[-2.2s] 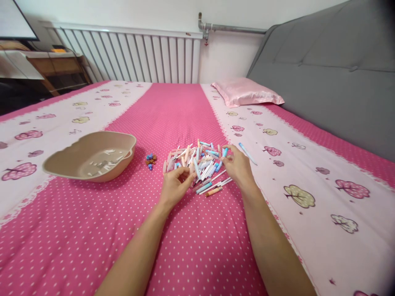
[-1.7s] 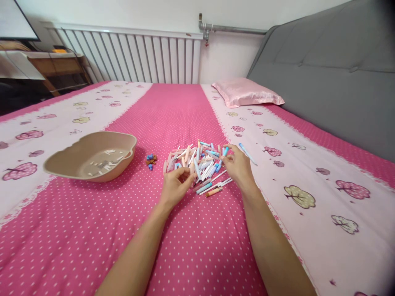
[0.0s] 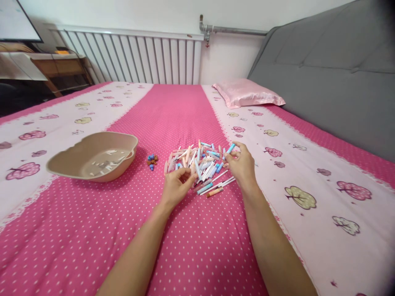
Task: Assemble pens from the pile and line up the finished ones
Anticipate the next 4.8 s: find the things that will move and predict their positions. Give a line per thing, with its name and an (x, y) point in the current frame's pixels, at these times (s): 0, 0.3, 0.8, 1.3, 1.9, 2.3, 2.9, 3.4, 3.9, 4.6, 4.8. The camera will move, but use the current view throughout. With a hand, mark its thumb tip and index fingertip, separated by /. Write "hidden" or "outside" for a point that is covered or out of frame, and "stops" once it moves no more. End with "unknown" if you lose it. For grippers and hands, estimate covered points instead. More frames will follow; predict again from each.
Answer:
pale pink pen barrel: (193, 168) (193, 168) (200, 172) (188, 162) (186, 164) (186, 164) (197, 172) (200, 173) stops
orange pen top with refill: (215, 192) (215, 192) (215, 192) (215, 192) (215, 192) (213, 196) (215, 150) (209, 152) (202, 158) stops
blue pen top with refill: (230, 150) (226, 149) (211, 147) (226, 158) (223, 169) (223, 169) (223, 169) hidden hidden hidden hidden
left hand: (197, 175)/(195, 179) (198, 175)/(196, 179) (203, 181)/(201, 183) (193, 171)/(192, 174) (192, 169)/(190, 173) (192, 169)/(190, 174) (201, 179)/(199, 181) (203, 182)/(200, 185) (202, 180)/(199, 188) stops
right hand: (226, 154)/(232, 142) (220, 154)/(228, 141) (208, 154)/(211, 138) (224, 163)/(224, 153) (217, 188)/(215, 186) (221, 200)/(216, 195) (213, 150)/(214, 149) (207, 154)/(207, 152) (200, 164)/(198, 157) (199, 165)/(197, 160) (199, 166)/(198, 161)

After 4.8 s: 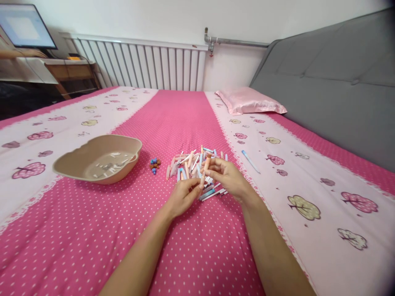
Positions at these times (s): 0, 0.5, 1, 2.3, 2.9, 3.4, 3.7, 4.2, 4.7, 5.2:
pale pink pen barrel: (202, 181) (203, 182) (201, 183) (201, 183) (201, 183) (201, 183) (201, 184) (202, 185) (201, 185) (198, 189)
left hand: (204, 185)/(200, 196) (207, 186)/(203, 195) (204, 185)/(202, 198) (204, 185)/(202, 198) (204, 185)/(202, 198) (204, 185)/(202, 198) (204, 185)/(202, 198) (204, 185)/(203, 198) (207, 186)/(201, 196) (204, 182)/(206, 185)

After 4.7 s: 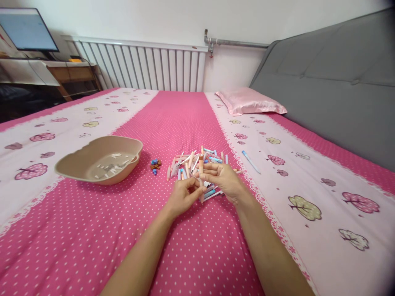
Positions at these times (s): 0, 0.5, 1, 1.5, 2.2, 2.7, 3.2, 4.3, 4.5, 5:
pale pink pen barrel: (201, 186) (199, 190) (200, 191) (197, 193) (197, 190) (185, 172) (239, 150) (255, 163) stops
orange pen top with refill: (201, 166) (202, 163) (201, 164) (198, 167) (197, 164) (173, 154) (243, 132) (247, 154) stops
left hand: (208, 187)/(202, 196) (204, 182)/(207, 185) (204, 184)/(204, 188) (207, 188)/(197, 189) (204, 182)/(196, 185) (188, 169)/(185, 169) (198, 173)/(193, 176) (196, 176)/(193, 180) stops
right hand: (198, 176)/(196, 169) (198, 174)/(195, 167) (197, 174)/(195, 168) (193, 177)/(192, 171) (191, 173)/(190, 166) (187, 183)/(188, 182) (236, 156)/(233, 154) (263, 166)/(259, 165) (257, 165)/(259, 163) (257, 168)/(258, 165)

